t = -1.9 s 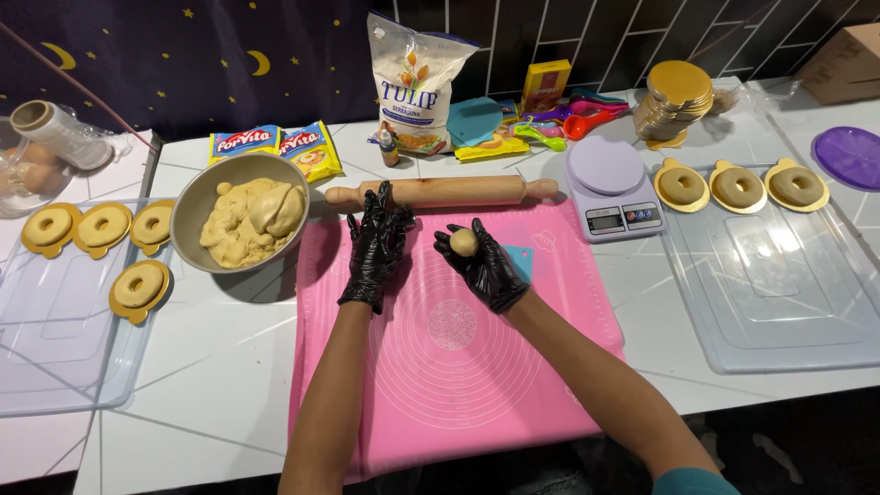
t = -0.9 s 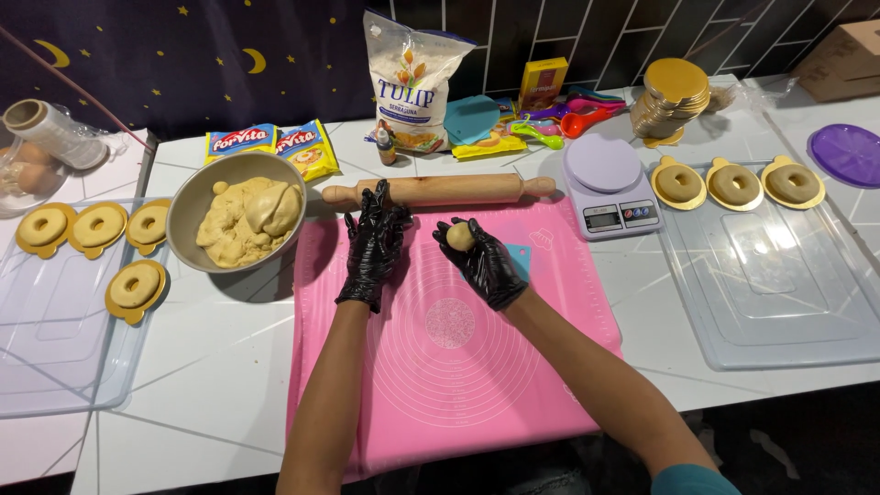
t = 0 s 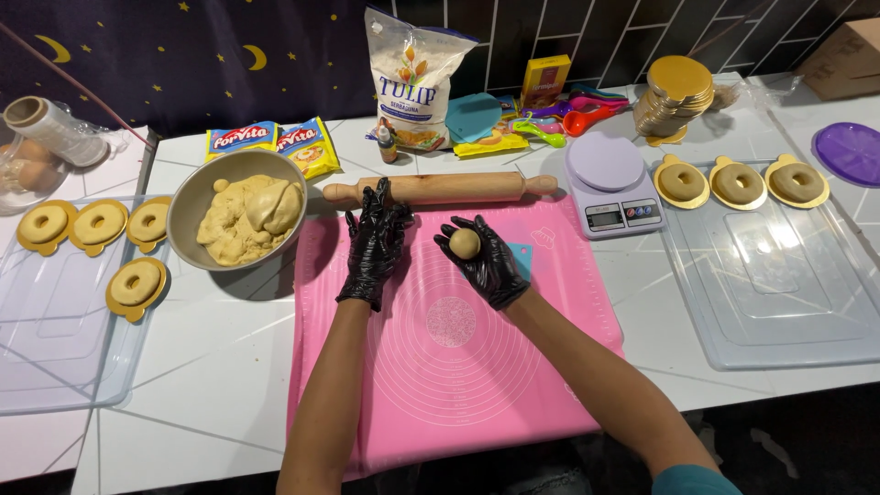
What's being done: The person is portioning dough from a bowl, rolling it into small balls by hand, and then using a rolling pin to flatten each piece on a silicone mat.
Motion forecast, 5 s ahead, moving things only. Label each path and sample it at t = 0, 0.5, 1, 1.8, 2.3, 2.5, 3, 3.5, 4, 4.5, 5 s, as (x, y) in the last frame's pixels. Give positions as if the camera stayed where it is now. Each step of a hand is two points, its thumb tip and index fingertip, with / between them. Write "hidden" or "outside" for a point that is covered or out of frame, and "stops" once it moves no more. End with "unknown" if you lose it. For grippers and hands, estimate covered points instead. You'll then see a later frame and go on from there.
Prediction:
small dough ball: (465, 243) (466, 244) (464, 243) (477, 252) (468, 250) (479, 256) (478, 256) (478, 257) (473, 246) (476, 247) (469, 247)
right hand: (473, 215)/(454, 218) (473, 216)/(456, 219) (475, 214)/(455, 217) (484, 214)/(459, 224) (484, 216)/(456, 223) (486, 214)/(474, 241) (484, 220)/(474, 226) (486, 218)/(465, 228) (479, 214)/(459, 217) (484, 212)/(457, 218) (476, 215)/(452, 221)

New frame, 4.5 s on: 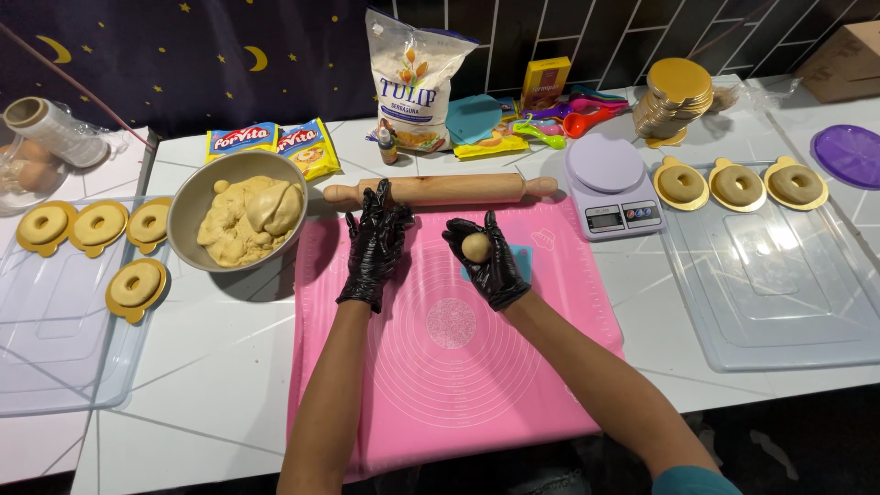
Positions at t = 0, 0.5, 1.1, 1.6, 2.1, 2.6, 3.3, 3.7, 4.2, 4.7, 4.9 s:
right hand: (484, 213)/(457, 219) (476, 215)/(453, 221) (482, 218)/(460, 219) (480, 215)/(458, 219) (485, 215)/(462, 220) (481, 215)/(458, 218) (487, 224)/(474, 233) (484, 226)/(471, 232) (486, 220)/(474, 228) (484, 221)/(465, 224) (475, 215)/(456, 215)

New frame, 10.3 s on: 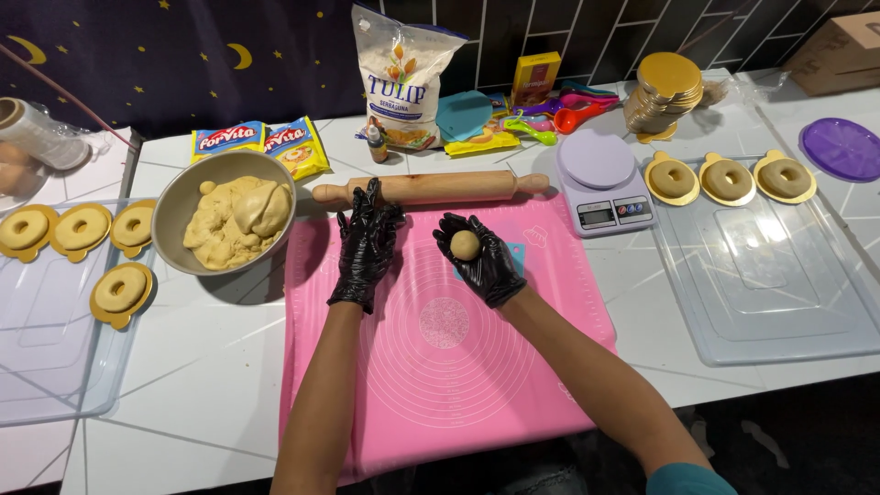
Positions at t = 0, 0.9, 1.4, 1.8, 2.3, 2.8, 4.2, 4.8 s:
small dough ball: (465, 245) (471, 251) (468, 251) (463, 258) (454, 233) (462, 239) (460, 235) (464, 224)
left hand: (398, 231)/(397, 207) (398, 233)/(395, 208) (398, 232)/(398, 207) (399, 236)/(396, 207) (399, 233)/(395, 207) (397, 230)/(395, 205) (400, 230)/(396, 204) (405, 214)/(398, 199)
right hand: (469, 217)/(450, 216) (473, 219)/(456, 223) (476, 217)/(455, 218) (473, 218)/(454, 226) (465, 220)/(446, 218) (469, 213)/(447, 217) (469, 210)/(447, 209) (451, 231)/(452, 214)

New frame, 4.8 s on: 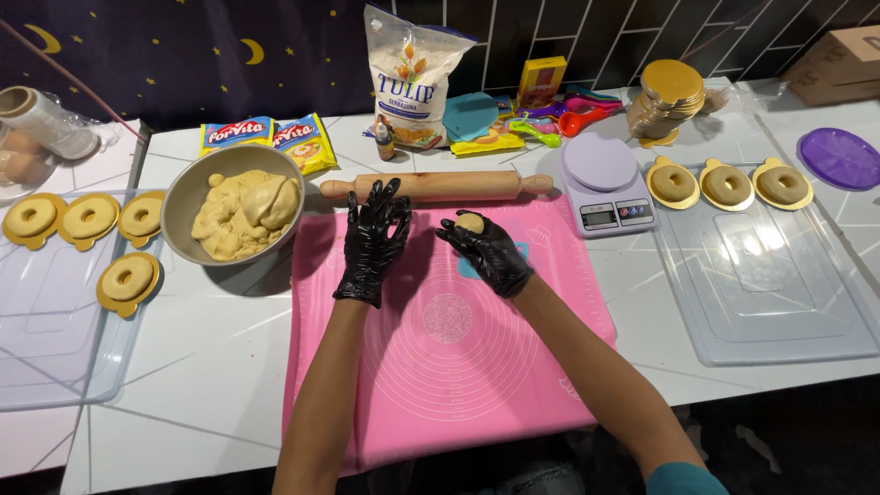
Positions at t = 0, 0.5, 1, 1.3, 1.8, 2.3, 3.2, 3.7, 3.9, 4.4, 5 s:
small dough ball: (470, 224) (423, 269) (401, 260) (405, 260) (405, 262) (401, 256) (379, 246) (443, 250) (446, 270) (447, 274) (447, 277)
round gold cake board: (671, 80) (671, 80) (671, 80) (671, 79) (669, 79) (571, 100) (445, 276) stops
left hand: (412, 213)/(406, 197) (393, 237)/(437, 236) (373, 230)/(415, 225) (378, 228)/(419, 224) (381, 229)/(420, 225) (366, 228)/(410, 218) (334, 224)/(369, 206) (419, 262)/(424, 234) (418, 257)/(412, 229) (420, 257)/(397, 228) (444, 244)/(416, 227)
right hand: (458, 230)/(458, 214) (416, 287)/(422, 229) (611, 125)/(650, 87) (660, 122)/(682, 84) (665, 105)/(674, 91) (595, 85)/(595, 83) (396, 260)/(396, 223) (432, 265)/(431, 234) (435, 287)/(427, 255) (437, 295)/(433, 251) (444, 324)/(436, 269)

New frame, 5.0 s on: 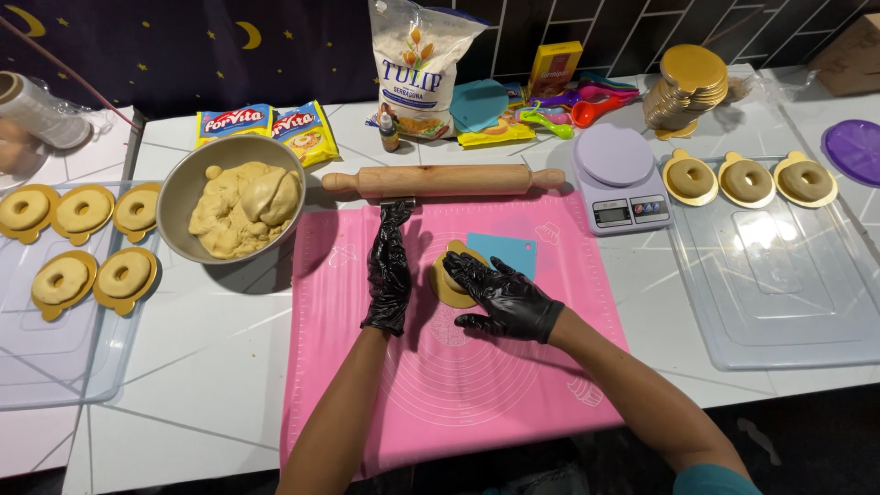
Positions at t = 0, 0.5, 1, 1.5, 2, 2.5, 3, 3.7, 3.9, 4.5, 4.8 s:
left hand: (455, 241)/(427, 223) (425, 233)/(421, 213) (441, 264)/(450, 228) (443, 268)/(456, 245) (443, 273)/(460, 252) (444, 311)/(453, 252) (456, 318)/(455, 245) (461, 312)/(453, 245) stops
right hand: (456, 326)/(447, 269) (467, 344)/(449, 277) (453, 335)/(441, 278) (474, 320)/(467, 286) (470, 340)/(457, 291) (470, 325)/(454, 277) (477, 311)/(460, 284) (471, 318)/(461, 271) (470, 314)/(460, 264) (458, 333)/(446, 287) (466, 335)/(450, 290)

